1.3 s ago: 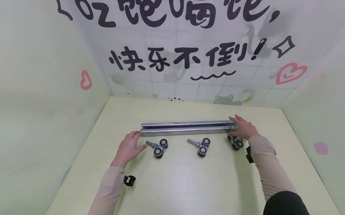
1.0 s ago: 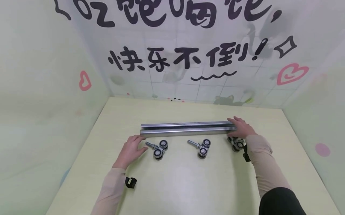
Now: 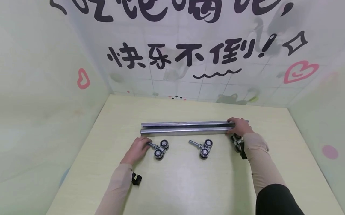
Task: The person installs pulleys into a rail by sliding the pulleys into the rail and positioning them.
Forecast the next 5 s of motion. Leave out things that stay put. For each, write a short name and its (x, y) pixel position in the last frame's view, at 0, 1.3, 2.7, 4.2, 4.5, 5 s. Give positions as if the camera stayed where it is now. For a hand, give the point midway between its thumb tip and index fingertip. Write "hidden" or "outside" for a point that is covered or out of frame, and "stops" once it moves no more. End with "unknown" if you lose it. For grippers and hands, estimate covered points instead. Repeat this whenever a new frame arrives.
metal four-wheel pulley with bolt: (160, 148) (160, 148) (169, 154) (170, 155) (168, 152) (167, 151)
left hand: (146, 144) (146, 143) (166, 147) (165, 148) (164, 147) (163, 147)

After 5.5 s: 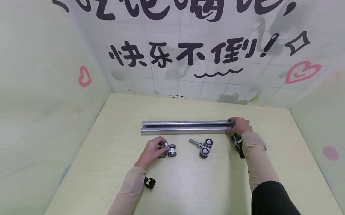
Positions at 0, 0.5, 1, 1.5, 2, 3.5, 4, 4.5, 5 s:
metal four-wheel pulley with bolt: (168, 150) (168, 150) (168, 149) (163, 148) (152, 144) (131, 134) (133, 129) (136, 127) (139, 126)
left hand: (164, 147) (164, 149) (162, 147) (158, 144) (146, 139) (124, 130) (126, 124) (131, 123) (134, 121)

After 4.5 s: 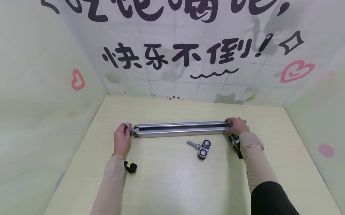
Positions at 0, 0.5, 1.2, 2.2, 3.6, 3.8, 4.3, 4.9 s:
metal four-wheel pulley with bolt: (133, 130) (136, 129) (142, 127) (145, 126) stops
left hand: (127, 126) (130, 124) (138, 124) (143, 127) (142, 130) stops
right hand: (221, 126) (221, 126) (221, 126) (221, 126) (170, 121) (156, 122) (139, 126) (138, 124)

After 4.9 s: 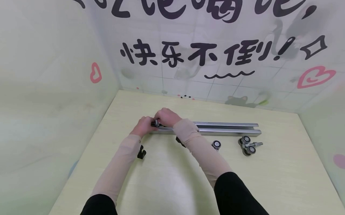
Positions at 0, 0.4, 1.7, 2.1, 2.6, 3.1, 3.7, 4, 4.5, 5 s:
metal four-wheel pulley with bolt: (157, 124) (159, 124) (169, 124) (174, 124) (178, 124) (184, 124) (191, 124) (194, 124) (201, 124) (210, 124)
right hand: (151, 120) (154, 120) (165, 120) (171, 120) (175, 120) (181, 120) (188, 120) (191, 120) (199, 120) (208, 121)

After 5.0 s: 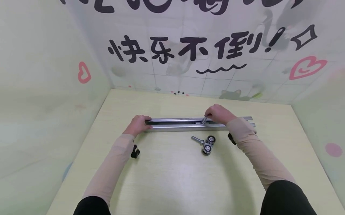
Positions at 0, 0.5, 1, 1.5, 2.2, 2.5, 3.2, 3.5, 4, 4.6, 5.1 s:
metal four-wheel pulley with bolt: (204, 121) (207, 121) (213, 121) (223, 120) (236, 120) (240, 120) (248, 119) stops
right hand: (202, 117) (205, 117) (211, 117) (222, 116) (235, 116) (239, 116) (247, 116) (246, 116) (225, 118) (221, 122) (221, 122)

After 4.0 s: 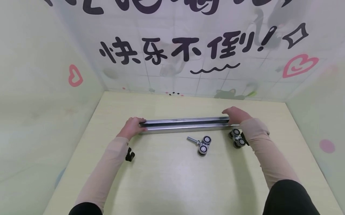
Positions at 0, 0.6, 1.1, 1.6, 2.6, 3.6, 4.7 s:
metal four-wheel pulley with bolt: (202, 145) (202, 145) (202, 145) (202, 145) (202, 145) (206, 146) (213, 150)
left hand: (142, 125) (143, 125) (143, 126) (167, 124) (186, 140) (192, 139) (213, 143)

